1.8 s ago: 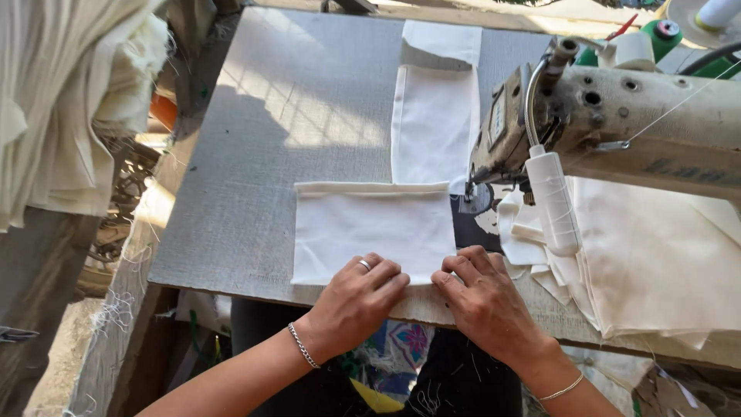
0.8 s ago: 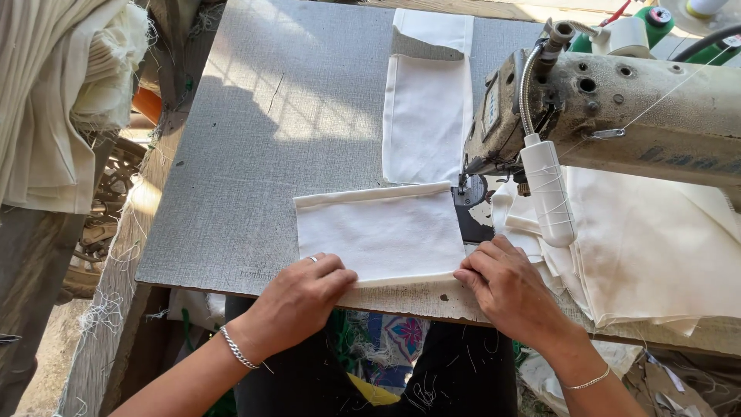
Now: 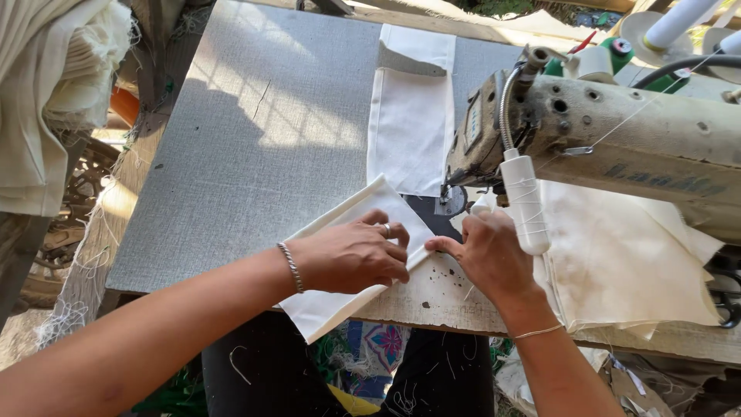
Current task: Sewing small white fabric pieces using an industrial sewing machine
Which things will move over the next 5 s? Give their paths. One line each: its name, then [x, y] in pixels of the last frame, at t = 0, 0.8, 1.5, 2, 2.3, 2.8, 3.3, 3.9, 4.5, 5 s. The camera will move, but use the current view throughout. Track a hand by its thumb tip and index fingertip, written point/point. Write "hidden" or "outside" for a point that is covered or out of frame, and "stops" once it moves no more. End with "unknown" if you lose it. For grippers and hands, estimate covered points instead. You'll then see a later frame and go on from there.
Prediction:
small white fabric piece: [353, 259] [387, 279] [410, 264] [415, 263] [415, 260] [406, 269] [421, 254] [447, 172] [438, 120] [428, 125]
left hand: [386, 287]/[400, 283] [435, 282]/[441, 240] [445, 259]/[445, 220] [446, 259]/[441, 220] [423, 316]/[443, 302] [396, 342]/[433, 330] [389, 347]/[430, 337] [414, 265]/[441, 259] [417, 197]/[439, 190] [422, 195]/[438, 187]
right hand: [430, 239]/[468, 247] [438, 252]/[443, 230] [446, 230]/[448, 206] [435, 334]/[441, 327] [428, 345]/[430, 339] [440, 360]/[430, 343] [445, 362]/[430, 342] [432, 280]/[441, 257] [526, 265]/[542, 260] [548, 276]/[558, 273]

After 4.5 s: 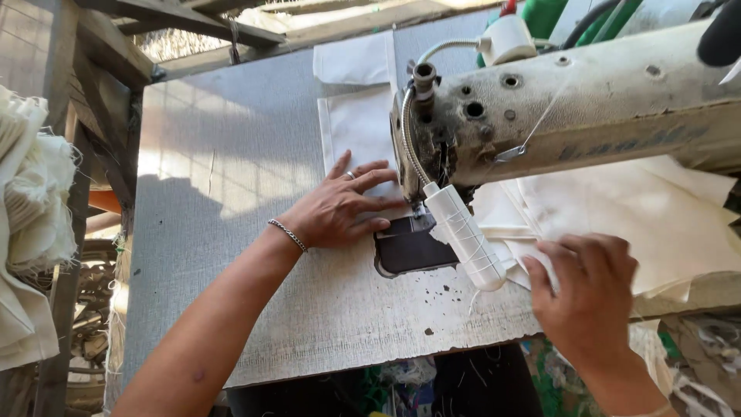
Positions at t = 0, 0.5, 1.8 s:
small white fabric piece: [365, 156] [359, 163] [338, 179]
left hand: [388, 224]/[409, 207] [392, 219]/[408, 203] [433, 414]/[429, 399]
right hand: [524, 259]/[538, 250] [551, 263]/[561, 257] [481, 342]/[479, 359]

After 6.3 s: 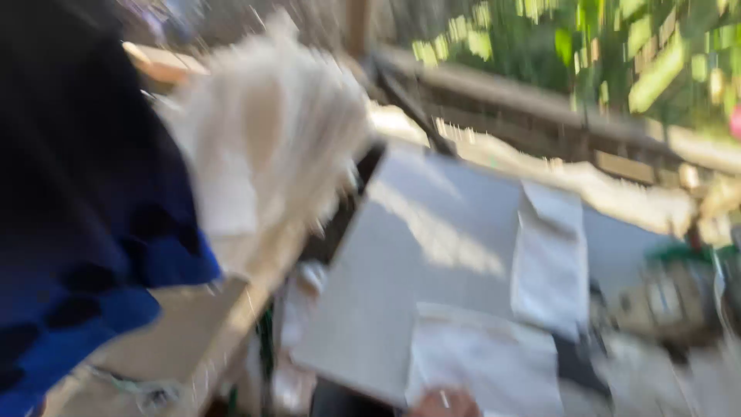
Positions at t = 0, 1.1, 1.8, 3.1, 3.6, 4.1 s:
small white fabric piece: hidden [491, 387] [524, 403] outside [562, 401] [562, 402]

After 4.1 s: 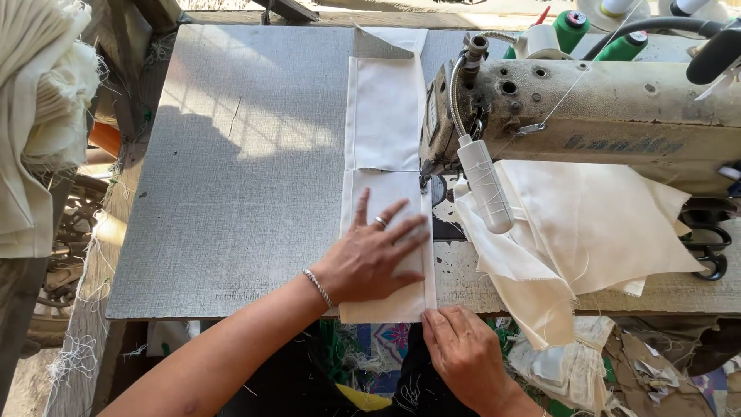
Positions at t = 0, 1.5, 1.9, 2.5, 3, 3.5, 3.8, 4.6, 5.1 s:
small white fabric piece: [388, 247] [390, 169] [386, 134] [382, 125] stops
small white fabric piece: [519, 272] [519, 272] [519, 272] [458, 302] [337, 268] [313, 259] [327, 253] [333, 253] [335, 252]
left hand: [423, 279]/[431, 236] [405, 247]/[426, 228] [402, 204]/[418, 188] [431, 314]/[436, 271] [330, 220]/[320, 180] [312, 341]/[325, 294] [284, 325]/[297, 312] [293, 319]/[288, 309] [283, 302]/[283, 300]
right hand: [419, 319]/[425, 312] [411, 255]/[433, 225] [461, 290]/[479, 270] [468, 317]/[451, 305] [404, 252]/[405, 250] [368, 331]/[365, 300] [381, 304]/[381, 292] [401, 303]/[393, 287] [405, 292]/[421, 290]

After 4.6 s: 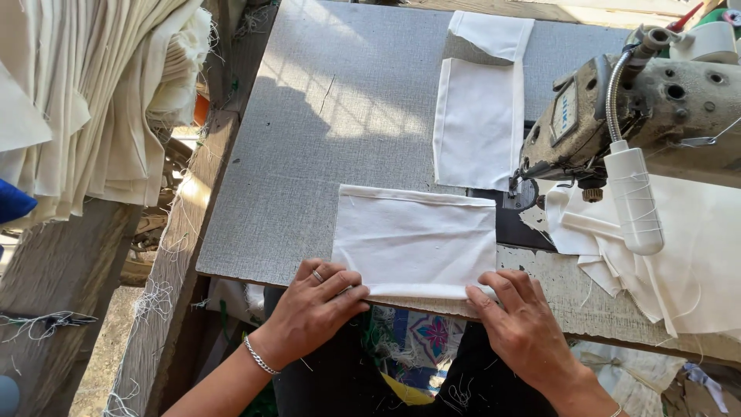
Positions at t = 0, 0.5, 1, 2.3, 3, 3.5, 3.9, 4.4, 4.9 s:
small white fabric piece: [415, 243] [415, 243] [410, 250] [472, 264] [475, 251] [482, 247] [477, 250] [488, 231] [493, 159]
left hand: [370, 301]/[366, 291] [360, 284]/[359, 282] [384, 303]/[399, 310] [513, 296]/[515, 228] [515, 276]/[516, 215] [505, 320]/[523, 293] [481, 347]/[510, 323] [483, 328]/[515, 308] [483, 249]/[518, 237]
right hand: [476, 305]/[470, 288] [481, 294]/[498, 296] [481, 269]/[537, 264] [519, 228]/[517, 204] [489, 301]/[514, 290] [506, 330]/[510, 336] [512, 347]/[515, 330] [517, 324]/[517, 310] [512, 263]/[514, 241]

